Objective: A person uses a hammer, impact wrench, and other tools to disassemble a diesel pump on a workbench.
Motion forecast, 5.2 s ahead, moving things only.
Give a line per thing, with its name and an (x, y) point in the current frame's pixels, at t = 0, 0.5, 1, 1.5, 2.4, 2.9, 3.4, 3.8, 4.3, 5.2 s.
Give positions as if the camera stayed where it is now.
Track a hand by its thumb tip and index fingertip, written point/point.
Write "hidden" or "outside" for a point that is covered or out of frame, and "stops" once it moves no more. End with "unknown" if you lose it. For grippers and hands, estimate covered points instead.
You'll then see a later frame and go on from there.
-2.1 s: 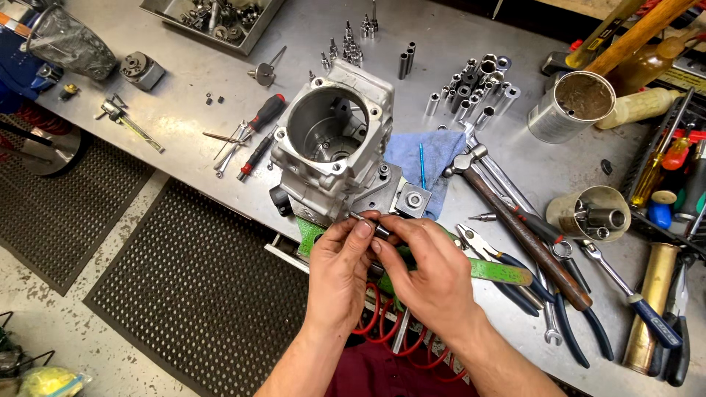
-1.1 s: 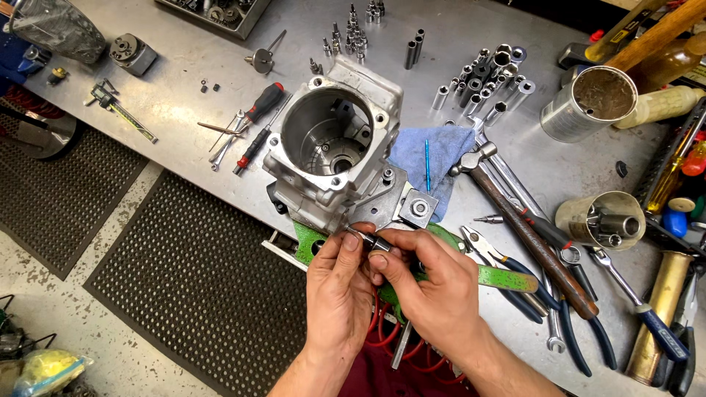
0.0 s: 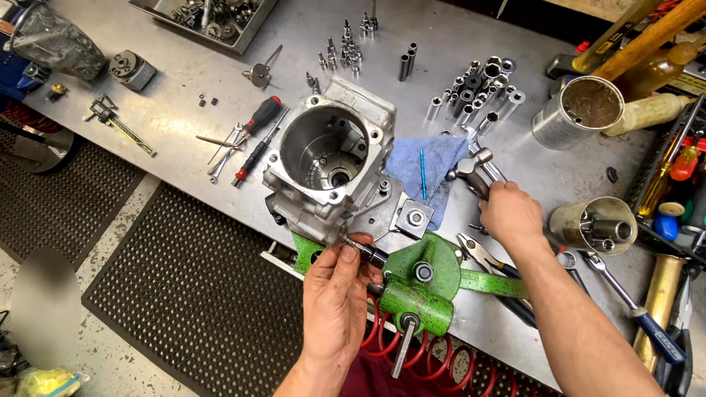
ball-peen hammer with wooden handle: (485, 193) (689, 250) (405, 356) (396, 369) (433, 381) (389, 366) (403, 368) (385, 359) outside (414, 375)
bit socket driver: (367, 251) (376, 238) (395, 219) (399, 221) (393, 218) (396, 222) (394, 224) (392, 219) (392, 221) (402, 225)
right hand: (484, 205)/(498, 196) (642, 287)/(620, 271) outside (370, 396)/outside outside (357, 390)/outside outside (357, 384)/outside outside outside

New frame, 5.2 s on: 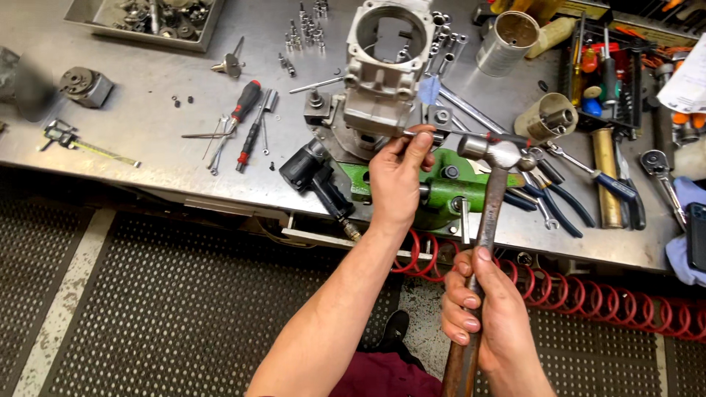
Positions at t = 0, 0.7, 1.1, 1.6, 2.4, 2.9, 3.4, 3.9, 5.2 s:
ball-peen hammer with wooden handle: (485, 232) (516, 247) (585, 250) (569, 188) (560, 183) (550, 176) hidden hidden hidden
small metal pin: (271, 167) (271, 167) (271, 167) (271, 167) (271, 167) (271, 167) (258, 151) (167, 54) hidden
left hand: (425, 135)/(431, 130) (423, 135)/(431, 129) (423, 134)/(430, 127) (425, 135)/(431, 125) (428, 139)/(424, 140) (286, 192)/(291, 190) (268, 162)/(264, 161) (181, 51)/(185, 52) (257, 66)/(275, 60)
right hand: (478, 249)/(465, 272) (516, 263)/(503, 285) (574, 252)/(561, 267) (565, 195)/(569, 198) (556, 194)/(562, 190) (550, 193)/(560, 186) unknown

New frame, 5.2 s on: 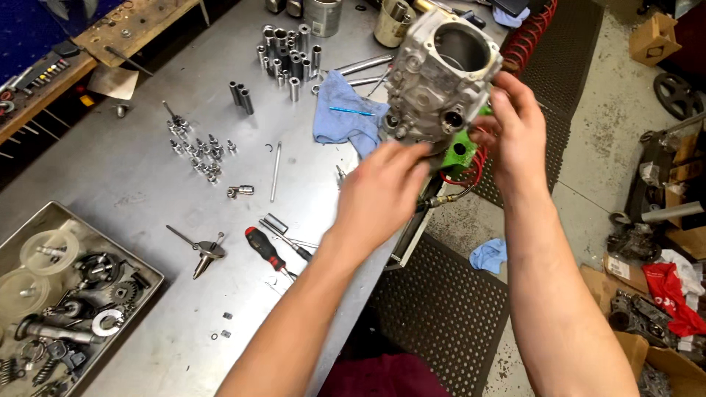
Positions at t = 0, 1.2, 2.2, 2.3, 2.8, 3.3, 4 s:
dark cylindrical piston: (452, 119) (470, 121) (206, 290) (166, 320) outside outside hidden
left hand: (419, 167)/(424, 148) (457, 141)/(453, 139) (205, 306)/(192, 306) (161, 336)/(148, 337) outside outside (221, 268)/(222, 246)
right hand: (497, 92)/(497, 77) (483, 144)/(469, 135) (226, 289)/(212, 274) (185, 326)/(172, 308) outside outside (284, 245)/(275, 237)

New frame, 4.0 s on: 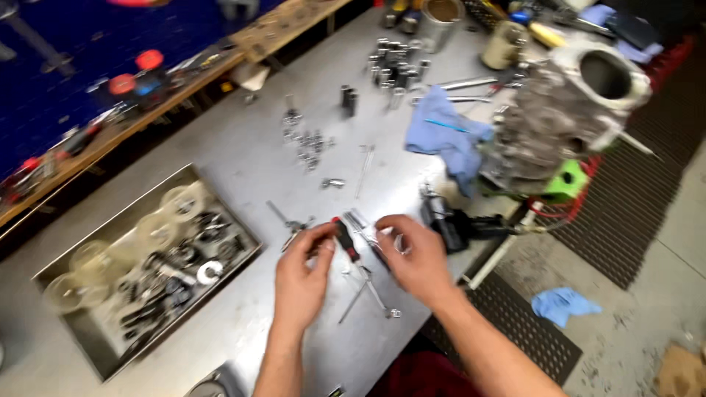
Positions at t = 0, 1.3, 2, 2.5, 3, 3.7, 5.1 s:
left hand: (329, 244)/(331, 225) (575, 164)/(562, 165) (627, 132)/(613, 133) (621, 127)/(620, 117) (542, 221)/(524, 214) (511, 201)/(511, 202) (593, 129)/(573, 125)
right hand: (382, 236)/(377, 227) (631, 114)/(601, 117) (584, 61)/(564, 62) (599, 77)/(585, 77) (569, 99)/(558, 105) (591, 103)/(579, 106) (619, 116)/(600, 110)

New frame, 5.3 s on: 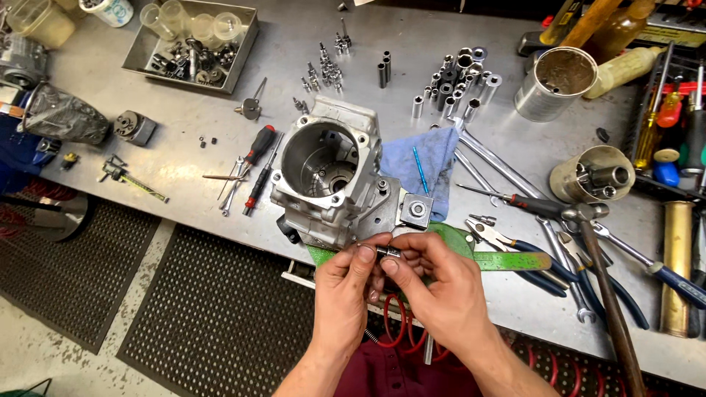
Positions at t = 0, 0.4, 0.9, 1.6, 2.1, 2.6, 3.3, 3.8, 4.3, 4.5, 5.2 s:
ball-peen hammer with wooden handle: (607, 292) (607, 292) (607, 292) (611, 260) (540, 369) (431, 384) (389, 366) (394, 359) outside outside outside
left hand: (368, 249)/(387, 241) (365, 252)/(382, 236) (361, 250)/(376, 238) (357, 250)/(366, 251) (358, 246)/(369, 242) (354, 246)/(364, 243) (355, 240)/(369, 232) (357, 254)/(368, 247) (358, 245)/(362, 246) (356, 244)/(360, 244) (361, 248)/(367, 248)
right hand: (387, 264)/(393, 248) (382, 264)/(396, 250) (383, 261)/(395, 248) (606, 275)/(619, 272) (532, 388)/(507, 372) outside/(403, 392) (399, 371)/(387, 386) (376, 379)/(366, 395) outside outside/(657, 391) (705, 288)/outside

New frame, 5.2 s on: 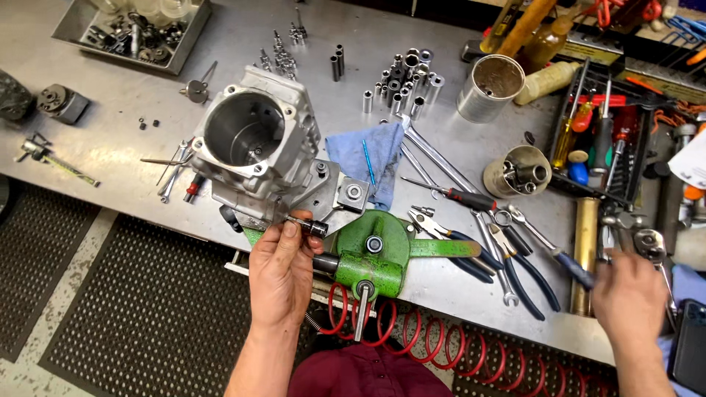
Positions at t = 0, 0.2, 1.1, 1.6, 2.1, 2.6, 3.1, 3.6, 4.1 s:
ball-peen hammer with wooden handle: (629, 259) (626, 287) stops
bit socket driver: (310, 225) (308, 225) (306, 224) (309, 224) (305, 227) (298, 220) (287, 215) (290, 214) hidden
ratchet wrench with blue handle: (555, 253) (536, 249) (418, 295) (367, 313) (324, 304) (282, 305) (272, 297) (275, 287) (277, 279)
left hand: (292, 226)/(299, 226) (292, 225)/(296, 230) (291, 223)/(296, 223) (291, 224)/(298, 220) (290, 225)/(299, 219) (214, 250)/(238, 236) (161, 122)/(203, 72) (157, 117)/(212, 75) (158, 115)/(214, 77)
right hand: (600, 270)/(607, 255) (551, 260)/(555, 246) (424, 305)/(418, 270) (360, 328)/(369, 275) (309, 265)/(318, 220) (314, 215)/(311, 219) (301, 202)/(306, 224) (298, 204)/(308, 225) (300, 204)/(313, 225)

